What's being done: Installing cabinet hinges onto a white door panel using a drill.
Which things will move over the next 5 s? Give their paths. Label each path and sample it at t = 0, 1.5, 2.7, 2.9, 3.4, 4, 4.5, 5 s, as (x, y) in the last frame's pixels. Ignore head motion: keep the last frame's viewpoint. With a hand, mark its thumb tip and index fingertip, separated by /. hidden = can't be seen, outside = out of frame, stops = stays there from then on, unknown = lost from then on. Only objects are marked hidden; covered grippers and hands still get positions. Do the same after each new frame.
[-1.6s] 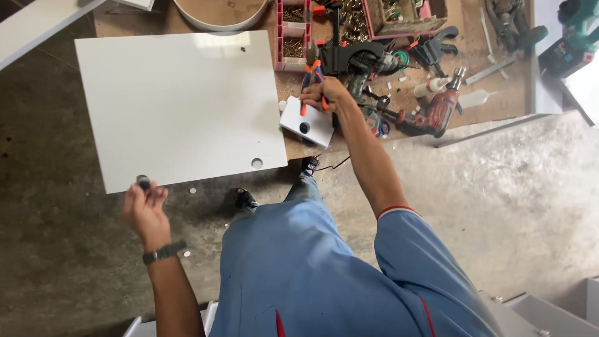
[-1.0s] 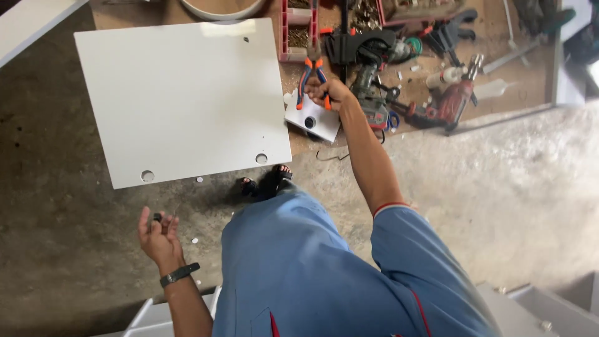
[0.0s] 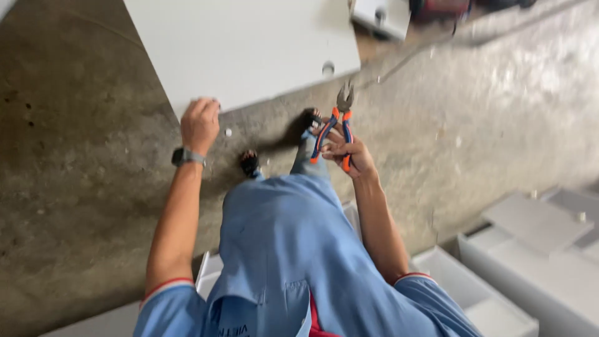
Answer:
orange and blue pliers: (341, 124) (331, 149) (283, 139) (280, 133) (257, 108) (265, 100) (263, 98) (253, 105)
left hand: (218, 105)/(218, 101) (220, 85)/(224, 82) (230, 101)/(225, 88) (232, 93)/(226, 74) (240, 95)/(200, 61) stops
right hand: (342, 150)/(327, 117) (328, 177)/(319, 145) (280, 164)/(274, 133) (279, 159)/(273, 134) (255, 137)/(266, 103) (253, 130)/(269, 97) (251, 133)/(261, 101) (255, 130)/(266, 96)

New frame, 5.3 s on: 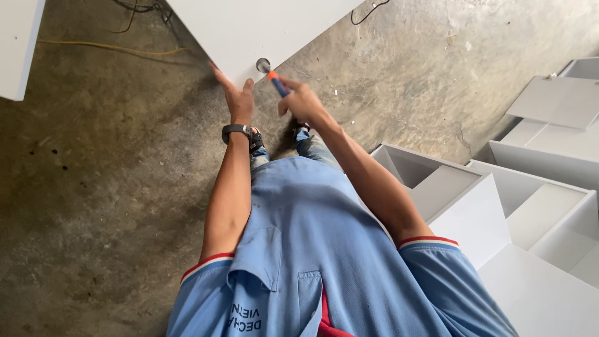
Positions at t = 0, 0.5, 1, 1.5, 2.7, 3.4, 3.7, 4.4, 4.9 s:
orange and blue pliers: (276, 81) (283, 72) (343, 104) (369, 128) outside outside outside outside outside
left hand: (252, 80)/(209, 59) (253, 79)/(212, 58) (237, 78)/(239, 71) (223, 102)/(230, 92) (206, 105)/(218, 106) (261, 141)/(261, 128) (328, 37)/(328, 34) outside outside
right hand: (285, 110)/(282, 78) (286, 112)/(281, 78) (338, 128)/(343, 93) (366, 140)/(376, 117) (486, 8)/outside outside outside outside outside

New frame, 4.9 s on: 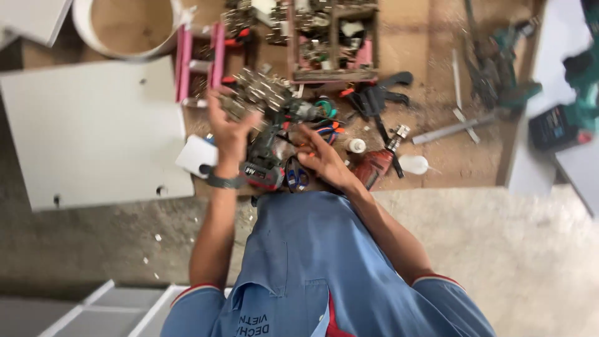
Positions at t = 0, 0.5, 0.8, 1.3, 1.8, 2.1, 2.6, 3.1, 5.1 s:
metal cabinet hinge: (267, 94) (196, 214) (134, 202) (120, 172) (129, 160) (138, 160) (154, 167) (146, 167) (167, 170)
metal cabinet hinge: (239, 98) (150, 225) (111, 242) (121, 208) (97, 175) (67, 140) (67, 138) (68, 147) (68, 147)
left hand: (259, 113)/(231, 90) (149, 232)/(149, 227) (108, 250)/(107, 238) (110, 196)/(120, 200) (85, 167)/(91, 171) (61, 149)/(62, 141) (68, 144)/(56, 138) (108, 178)/(116, 180) (165, 164)/(165, 165)
right hand: (300, 158)/(298, 130) (194, 205)/(199, 212) (140, 205)/(127, 193) (133, 185)/(110, 175) (155, 184)/(124, 172) (160, 189)/(133, 173) (170, 200)/(161, 181) (166, 197)/(158, 184) unknown

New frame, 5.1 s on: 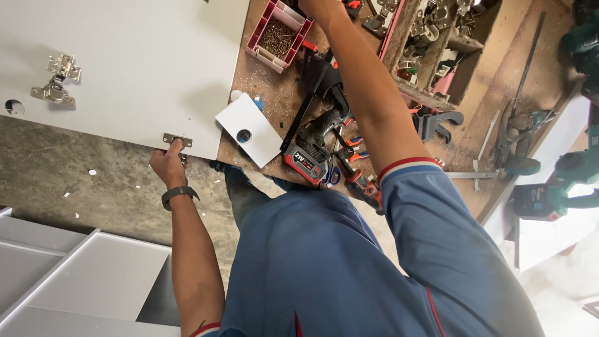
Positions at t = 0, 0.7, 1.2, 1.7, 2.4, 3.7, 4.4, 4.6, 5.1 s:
metal cabinet hinge: (178, 145) (159, 152) (147, 175) (159, 118) (165, 116) (201, 99) (202, 92) (206, 88) (205, 83)
dark green cordless drill: (323, 126) (323, 126) (323, 126) (323, 126) (323, 126) (354, 79) (316, 160) (232, 159) (192, 119)
left hand: (177, 138)/(174, 138) (161, 147)/(159, 144) (152, 165)/(152, 162) (158, 112)/(160, 118) (160, 113)/(163, 119) (198, 97)/(200, 107) (200, 92)/(202, 106) (203, 88)/(205, 102) (204, 83)/(205, 98)

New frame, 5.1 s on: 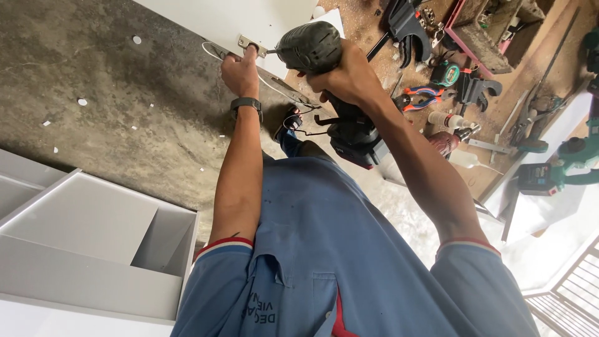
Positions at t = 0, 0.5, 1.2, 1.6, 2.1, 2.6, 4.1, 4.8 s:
metal cabinet hinge: (252, 48) (251, 49) (250, 50) (245, 51) (240, 53) (239, 53) (245, 90) (245, 90)
dark green cordless drill: (323, 70) (308, 68) (308, 60) (307, 52) (299, 58) (298, 60) (589, 75) (556, 41)
left hand: (251, 47)/(248, 65) (250, 49)/(248, 64) (249, 51)/(247, 62) (246, 53)/(244, 62) (243, 56)/(240, 63) (243, 55)/(241, 66) outside outside
right hand: (311, 83)/(309, 61) (308, 83)/(303, 61) (311, 81)/(301, 55) (306, 81)/(297, 53) (302, 91)/(278, 44) (303, 87)/(277, 42) (467, 122)/(476, 99) (452, 98)/(468, 66)

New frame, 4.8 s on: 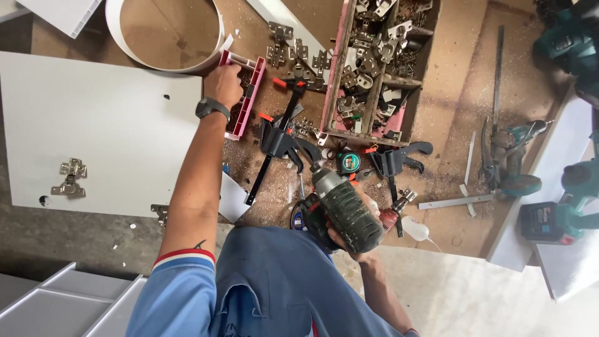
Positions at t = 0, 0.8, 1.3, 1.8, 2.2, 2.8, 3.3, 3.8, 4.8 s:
metal cabinet hinge: (160, 213) (160, 213) (160, 213) (160, 213) (160, 213) (160, 213) (167, 173) (170, 174) (176, 174)
dark green cordless drill: (342, 212) (326, 213) (264, 240) (153, 265) (142, 175) (142, 168) (143, 172) (134, 177) (147, 173)
left hand: (235, 79)/(236, 78) (221, 73)/(225, 69) (180, 169)/(186, 169) (120, 214)/(134, 214) (157, 157)/(165, 160) (157, 162)/(159, 158) (181, 166)/(180, 166) (175, 163)/(178, 164) (183, 167)/(185, 167)
right hand: (331, 229)/(349, 192) (314, 232)/(333, 188) (261, 259)/(265, 215) (158, 286)/(146, 238) (141, 193)/(139, 158) (143, 186)/(139, 158) (153, 193)/(138, 162) (147, 194)/(125, 164) (161, 194)/(136, 160)

